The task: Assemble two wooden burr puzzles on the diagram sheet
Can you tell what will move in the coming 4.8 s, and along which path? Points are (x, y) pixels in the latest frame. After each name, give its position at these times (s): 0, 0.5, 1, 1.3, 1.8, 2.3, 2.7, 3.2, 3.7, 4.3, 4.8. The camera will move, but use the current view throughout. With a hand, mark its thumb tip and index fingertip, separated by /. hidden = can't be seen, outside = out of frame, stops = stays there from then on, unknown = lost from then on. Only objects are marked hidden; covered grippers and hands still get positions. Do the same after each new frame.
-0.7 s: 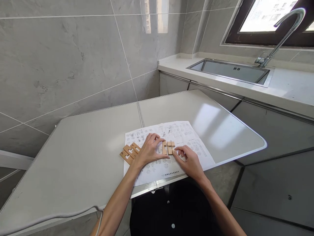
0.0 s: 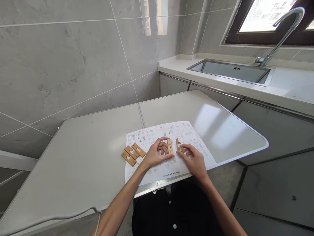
small notched wooden block: (170, 147) (171, 148) (173, 151) (174, 152) (174, 153) (174, 154) (165, 141) (165, 141) (168, 145) (170, 148) (171, 152)
small notched wooden block: (179, 146) (175, 150) (174, 151) (173, 151) (173, 149) (173, 150) (165, 139) (164, 138) (168, 142) (169, 144) (169, 148)
small notched wooden block with dark mark: (165, 149) (165, 149) (165, 149) (165, 149) (165, 149) (165, 149) (165, 149) (170, 151) (175, 150) stops
left hand: (175, 156)/(170, 139) (176, 158)/(172, 141) (178, 162)/(175, 143) (179, 164)/(176, 144) (179, 165)/(176, 145) (179, 166)/(176, 146) (171, 150)/(164, 136) (170, 148)/(163, 135) (174, 154)/(167, 138) (173, 157)/(170, 141) (175, 162)/(174, 144)
right hand: (178, 151)/(180, 148) (180, 152)/(179, 148) (180, 153)/(178, 150) (180, 153)/(178, 150) (180, 152)/(178, 149) (180, 151)/(178, 149) (178, 152)/(177, 149) (168, 154)/(173, 152) (176, 151)/(175, 147) (177, 153)/(175, 148) (176, 154)/(172, 149)

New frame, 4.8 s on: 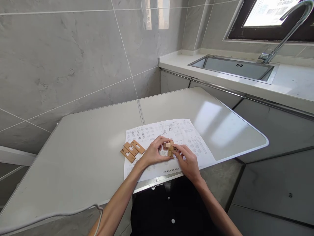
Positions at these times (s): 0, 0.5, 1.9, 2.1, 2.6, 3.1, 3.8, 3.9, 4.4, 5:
small notched wooden block: (171, 149) (171, 148) (175, 152) (174, 148) (188, 125) (188, 123) stops
small notched wooden block: (168, 145) (168, 144) (173, 151) (172, 148) (187, 125) stops
small notched wooden block with dark mark: (174, 148) (175, 146) (176, 152) (175, 148) (188, 125) (189, 122) stops
left hand: (174, 158)/(174, 141) (175, 159)/(172, 140) (176, 164)/(175, 144) (177, 161)/(175, 140) (171, 148)/(170, 140) (170, 147)/(170, 142) (170, 147)/(171, 142) (170, 148)/(171, 142) (154, 150)/(152, 142) (143, 155)/(130, 141)
right hand: (176, 151)/(171, 146) (179, 147)/(178, 141) (180, 148)/(184, 159) (181, 146)/(184, 158) (192, 124)/(194, 133) (192, 122)/(195, 130) (196, 124)/(196, 133) (196, 128)/(196, 137) (191, 146)/(192, 154) (189, 146)/(191, 155)

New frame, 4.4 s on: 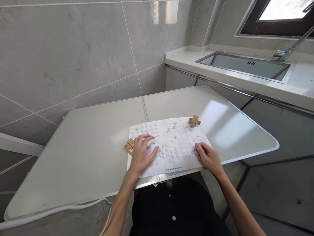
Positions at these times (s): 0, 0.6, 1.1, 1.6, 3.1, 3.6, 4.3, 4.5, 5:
flat slotted wooden slat with dark mark: (128, 149) (135, 151) (137, 152) (138, 152) (166, 131) (158, 127) (161, 133) (159, 134) (162, 133)
flat slotted wooden slat: (131, 143) (137, 146) (139, 148) (140, 148) (173, 135) (176, 142) hidden hidden hidden
flat slotted wooden slat: (141, 143) (142, 143) (142, 143) (143, 143) (178, 133) (177, 130) (170, 126) stops
left hand: (157, 147)/(156, 139) (146, 151)/(133, 137) (147, 149)/(139, 136) (148, 150)/(141, 136) (167, 136)/(166, 132) (159, 127)/(161, 130) (164, 133)/(162, 135) (163, 133)/(161, 136) (161, 130)/(159, 137)
right hand: (195, 144)/(196, 153) (194, 145)/(195, 154) (194, 145)/(196, 154) (194, 145)/(195, 154) (174, 131)/(167, 130) (174, 125)/(170, 130) (170, 126)/(164, 126) (165, 132)/(164, 122) unknown

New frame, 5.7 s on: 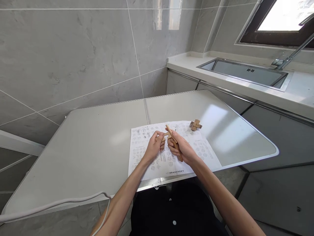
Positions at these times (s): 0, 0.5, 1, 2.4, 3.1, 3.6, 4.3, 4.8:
flat slotted wooden slat with dark mark: (164, 135) (171, 133) (173, 134) (175, 135) (169, 132) (163, 129) stops
flat slotted wooden slat: (179, 155) (181, 153) (179, 157) (180, 160) (182, 159) (194, 150) (186, 140) (184, 137)
flat slotted wooden slat: (170, 132) (173, 131) (169, 136) (171, 137) (169, 134) (163, 131) stops
left hand: (164, 133)/(162, 139) (167, 136)/(168, 140) (169, 138)/(171, 141) (171, 139)/(173, 142) (167, 136)/(169, 138) (163, 133)/(165, 134) stops
right hand: (172, 130)/(165, 130) (175, 132)/(171, 133) (173, 137)/(167, 135) (176, 140)/(176, 143) (179, 138)/(175, 140) (189, 136)/(192, 137) (189, 136)/(190, 132) (191, 131)/(190, 130)

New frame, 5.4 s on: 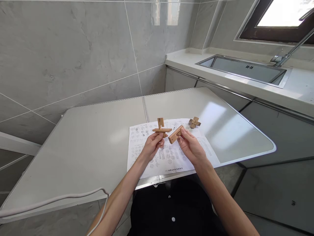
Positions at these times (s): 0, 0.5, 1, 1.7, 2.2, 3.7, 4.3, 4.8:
flat slotted wooden slat with dark mark: (161, 128) (162, 128) (162, 129) (169, 133) (170, 137) (180, 125) (181, 118) (181, 118)
flat slotted wooden slat: (176, 134) (172, 132) (170, 132) (172, 136) (170, 140) (181, 125) (182, 117) (183, 118)
flat slotted wooden slat: (162, 130) (162, 131) (161, 131) (167, 137) (170, 140) (181, 126) (181, 118) (182, 118)
left hand: (163, 134)/(167, 134) (165, 135)/(167, 135) (165, 136)/(166, 137) (171, 141)/(174, 146) (176, 145)/(180, 147) (174, 146)/(178, 146) stops
right hand: (181, 129)/(181, 128) (178, 130)/(178, 128) (177, 130)/(178, 129) (176, 134)/(175, 135) (174, 139)/(173, 139) (186, 129)/(188, 126) (184, 121)/(186, 119) (184, 121)/(187, 119)

